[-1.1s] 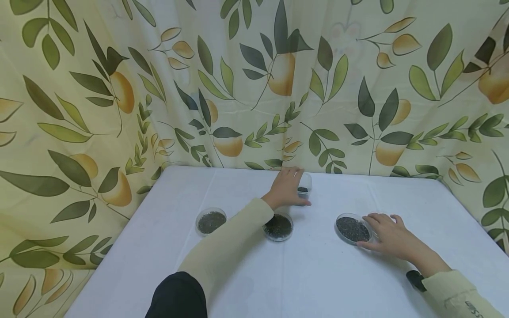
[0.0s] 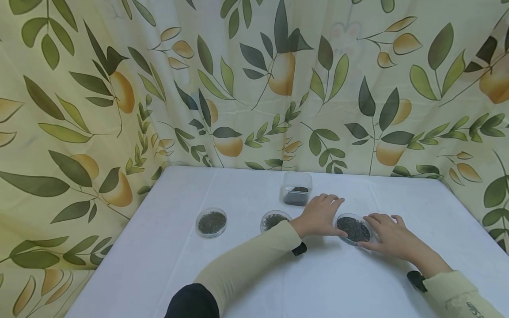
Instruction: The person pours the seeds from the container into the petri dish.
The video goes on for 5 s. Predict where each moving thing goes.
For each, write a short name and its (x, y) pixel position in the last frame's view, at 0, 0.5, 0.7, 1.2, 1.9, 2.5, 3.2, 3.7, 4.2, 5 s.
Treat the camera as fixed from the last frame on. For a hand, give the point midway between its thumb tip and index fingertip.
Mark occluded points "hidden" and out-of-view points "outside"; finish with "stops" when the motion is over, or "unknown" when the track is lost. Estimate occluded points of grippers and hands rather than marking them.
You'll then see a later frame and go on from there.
clear petri dish lid: hidden hidden hidden (358, 230) (384, 225) (385, 226) (384, 227) (386, 226) (384, 223) (372, 222)
left hand: (354, 216) (353, 224) stops
right hand: (369, 232) (368, 231) (368, 231) (369, 231) (390, 227) (398, 229) (396, 230) (396, 226) (390, 223) (377, 221)

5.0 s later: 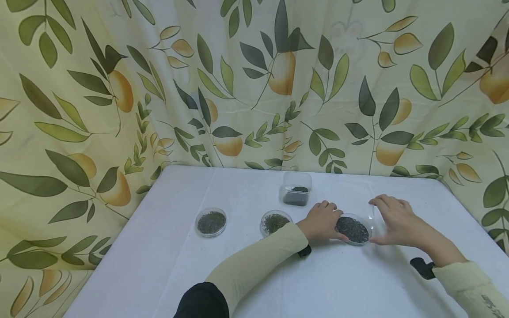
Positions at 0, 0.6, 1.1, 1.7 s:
clear petri dish lid: (372, 222) (354, 225) (349, 225) (348, 226)
right hand: (377, 221) (360, 223) (353, 227) (350, 227)

